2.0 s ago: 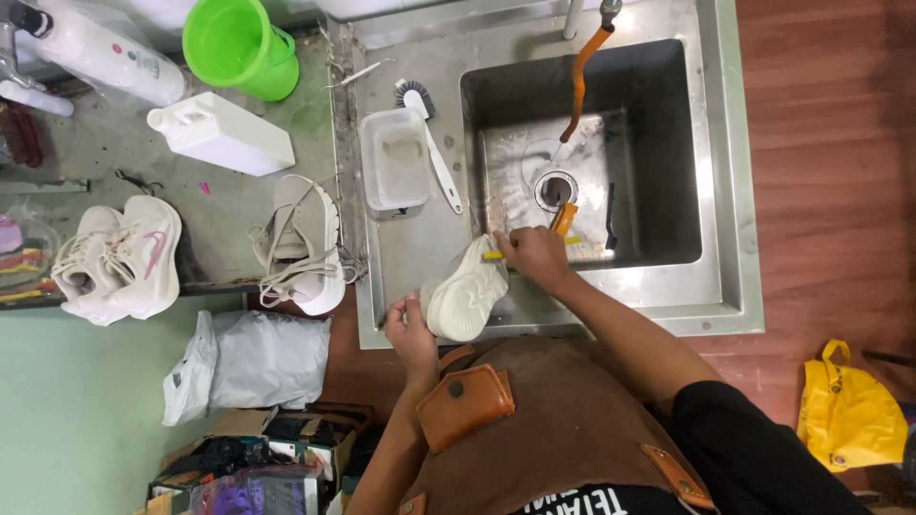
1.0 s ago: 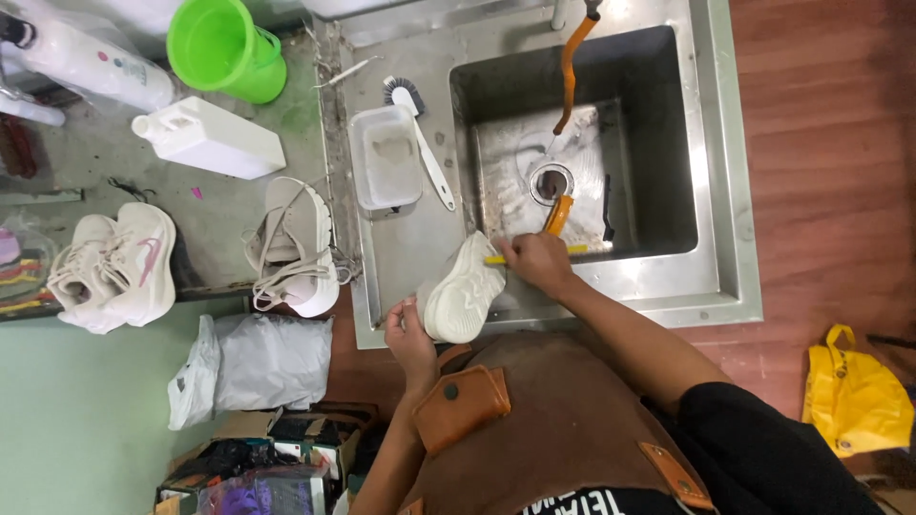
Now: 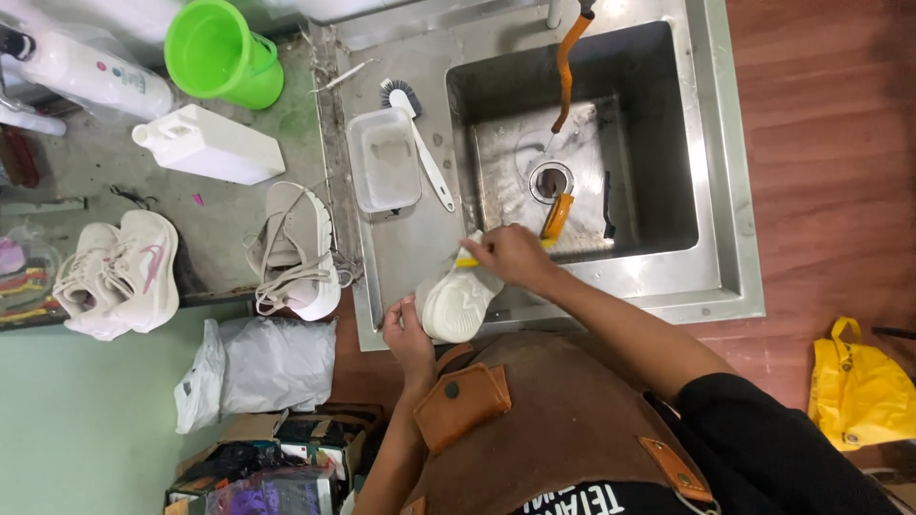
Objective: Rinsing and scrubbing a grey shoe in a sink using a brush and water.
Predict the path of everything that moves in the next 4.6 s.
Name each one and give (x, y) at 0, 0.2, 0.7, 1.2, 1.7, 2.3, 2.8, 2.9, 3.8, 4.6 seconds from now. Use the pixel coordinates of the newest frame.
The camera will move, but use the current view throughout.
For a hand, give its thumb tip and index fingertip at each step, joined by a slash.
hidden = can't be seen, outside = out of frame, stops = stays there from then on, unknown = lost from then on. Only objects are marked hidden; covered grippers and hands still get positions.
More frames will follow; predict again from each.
grey sneaker with white sole: (458, 296) (463, 291) (458, 286) (463, 287) (461, 287) (456, 290) (450, 291) (440, 294) (427, 294) (427, 298)
thin yellow brush: (507, 253) (526, 248) (500, 260) (514, 246) (518, 250) (516, 274) (539, 252) (523, 263) (520, 243) (513, 264)
left hand: (406, 297)/(415, 299) (410, 294)/(417, 295) (410, 284)/(417, 287) (410, 290)/(417, 294) (405, 293)/(413, 295) (407, 295)/(409, 299) (400, 309)/(402, 308) (395, 310)/(400, 313) (380, 305)/(385, 305) (364, 331)/(369, 329)
right hand: (470, 251)/(490, 264) (488, 240)/(509, 256) (458, 267)/(483, 279) (476, 241)/(495, 256) (489, 239)/(504, 257) (484, 270)/(504, 284) (508, 243)/(524, 259) (494, 261)/(508, 271) (492, 236)/(509, 248) (484, 265)/(499, 274)

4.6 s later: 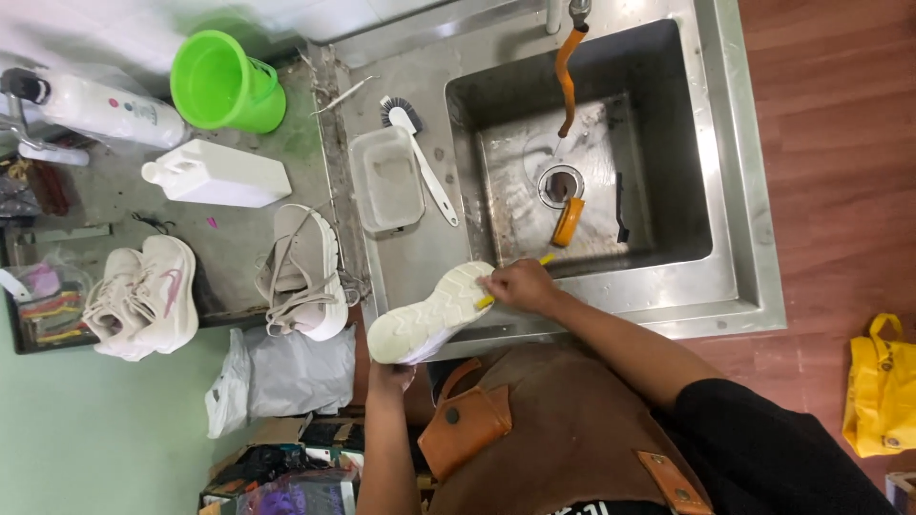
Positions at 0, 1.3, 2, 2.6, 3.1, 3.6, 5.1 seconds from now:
grey sneaker with white sole: (432, 315) (446, 322) (441, 316) (444, 316) (457, 307) (462, 305) (471, 312)
thin yellow brush: (515, 280) (504, 253) (538, 259) (533, 267) (509, 292) (528, 280) (507, 259)
left hand: (371, 351)/(376, 349) (397, 343)/(398, 339) (392, 341)/(397, 340) (391, 343)/(398, 339) (410, 319)/(419, 320) (419, 315)/(423, 318) (425, 321)/(426, 324)
right hand: (485, 283)/(501, 291) (469, 249)/(481, 260) (512, 250)/(524, 263) (504, 267)/(519, 277) (483, 289)/(494, 302) (494, 274)/(518, 291) (470, 259)/(495, 269)

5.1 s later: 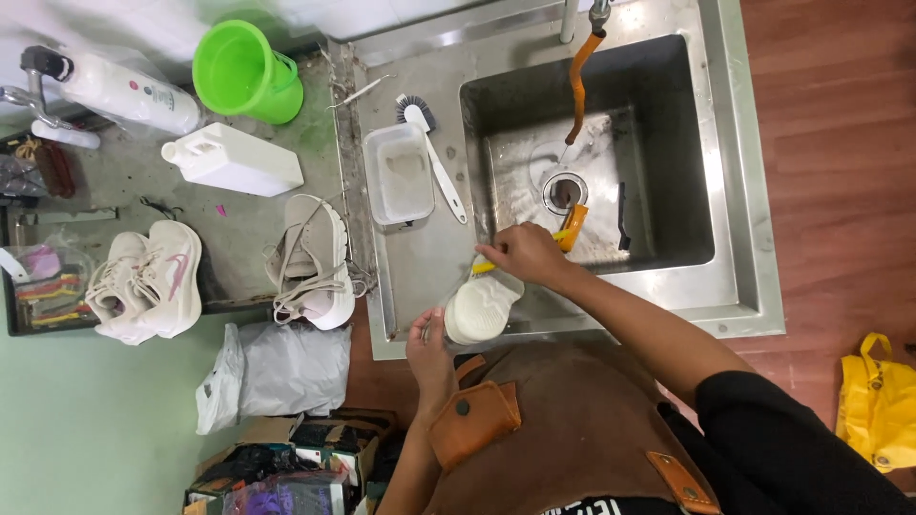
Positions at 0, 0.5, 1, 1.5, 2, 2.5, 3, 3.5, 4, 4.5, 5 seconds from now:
grey sneaker with white sole: (481, 303) (471, 301) (469, 301) (477, 304) (471, 306) (471, 306) (471, 304) (470, 310) (465, 307) (456, 307) (451, 300)
thin yellow brush: (520, 252) (521, 249) (524, 259) (548, 261) (525, 266) (524, 254) (543, 257) (514, 237) (548, 245) (552, 266) (553, 257)
left hand: (436, 308)/(436, 313) (422, 312)/(424, 315) (423, 311)/(428, 316) (427, 317)/(427, 320) (423, 320)/(426, 322) (422, 318)/(425, 320) (421, 318)/(425, 320) (410, 321)/(414, 321) (423, 324)/(416, 320) (412, 325)/(411, 323) (391, 317)/(402, 317)
right hand: (483, 251)/(507, 262) (488, 244)/(505, 257) (488, 254)/(503, 267) (510, 256)/(527, 272) (492, 263)/(504, 273) (490, 254)/(505, 265) (511, 254)/(525, 265) (477, 237)/(489, 247) (518, 237)/(528, 253) (521, 271)/(532, 280) (522, 248)/(532, 261)

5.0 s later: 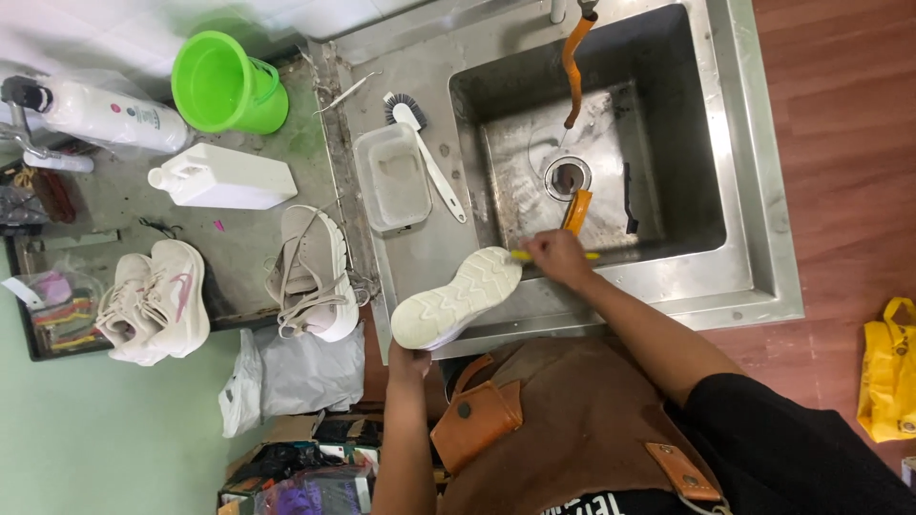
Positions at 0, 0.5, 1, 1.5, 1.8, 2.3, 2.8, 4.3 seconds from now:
grey sneaker with white sole: (457, 299) (468, 294) (498, 237) (508, 215) (516, 198) (518, 205) (525, 208) (478, 239)
thin yellow brush: (554, 256) (614, 198) (614, 198) (614, 198) (614, 198) (614, 198) (614, 198) hidden
orange faucet hose: (572, 72) (572, 72) (572, 72) (617, 118) (658, 84) (674, 79) (665, 90) (575, 102)
left hand: (397, 321)/(408, 319) (407, 303)/(427, 303) (439, 222)/(458, 231) (458, 197)/(469, 204) (473, 173)/(476, 186) (488, 179)/(486, 195) (497, 177)/(490, 195) (396, 215)/(431, 209)
right hand: (523, 246)/(534, 258) (568, 217)/(572, 212) (578, 189)/(575, 186) (599, 181)/(601, 187) (612, 206)/(608, 213) (594, 219)/(588, 218) (579, 225)/(571, 218) (517, 304)/(534, 212)

